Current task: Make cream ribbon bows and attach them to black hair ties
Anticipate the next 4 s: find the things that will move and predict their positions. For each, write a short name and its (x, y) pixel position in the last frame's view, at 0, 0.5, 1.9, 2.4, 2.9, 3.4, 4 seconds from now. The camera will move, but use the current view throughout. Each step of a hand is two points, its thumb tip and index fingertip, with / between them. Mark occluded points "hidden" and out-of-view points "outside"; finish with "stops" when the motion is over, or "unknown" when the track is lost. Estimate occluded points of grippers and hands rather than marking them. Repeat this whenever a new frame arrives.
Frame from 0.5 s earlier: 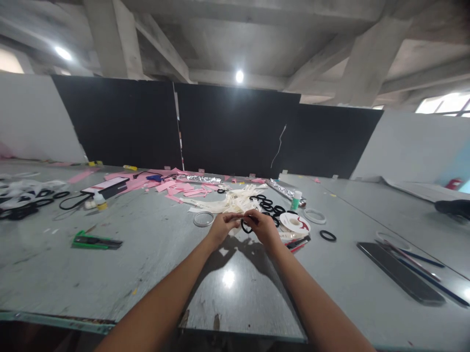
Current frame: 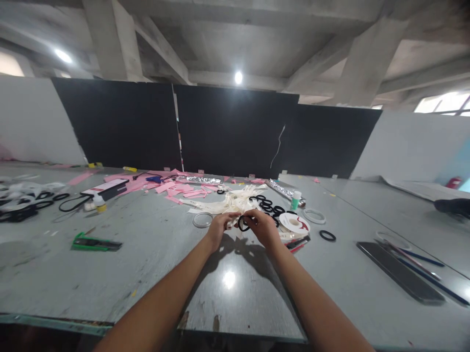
black hair tie: (244, 224) (243, 226) (239, 219) (242, 225) (245, 224) (236, 212) (243, 219)
left hand: (231, 219)/(241, 214) (242, 218)/(240, 215) (238, 214)/(236, 216) (242, 221)/(240, 222) (243, 219)/(239, 223) (236, 213)/(233, 215) (239, 221)/(240, 207)

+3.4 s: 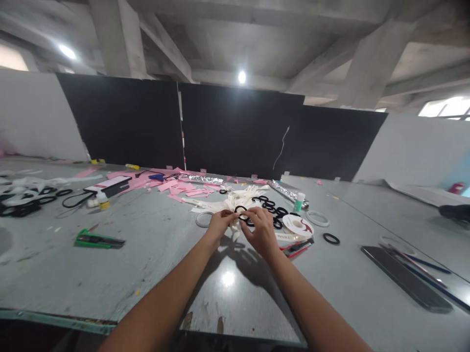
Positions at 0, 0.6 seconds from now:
cream ribbon bow: (236, 227) (238, 218)
left hand: (241, 214)/(237, 216) (243, 222)/(244, 207)

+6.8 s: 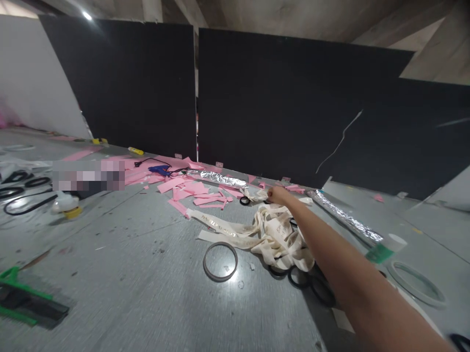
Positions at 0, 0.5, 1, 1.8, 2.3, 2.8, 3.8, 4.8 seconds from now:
black hair tie: hidden hidden hidden (260, 303) (266, 307) (272, 312) (289, 351) (282, 338)
cream ribbon bow: (264, 197) (264, 196) (287, 168) (303, 311) (278, 330) (320, 343) (303, 332) (298, 347)
right hand: (270, 200)/(269, 199) (272, 199)/(269, 198) (288, 177)/(292, 180) (311, 324)/(302, 306) (295, 338)/(289, 315) (336, 337)/(310, 303) (310, 321)/(297, 300) (300, 337)/(303, 332)

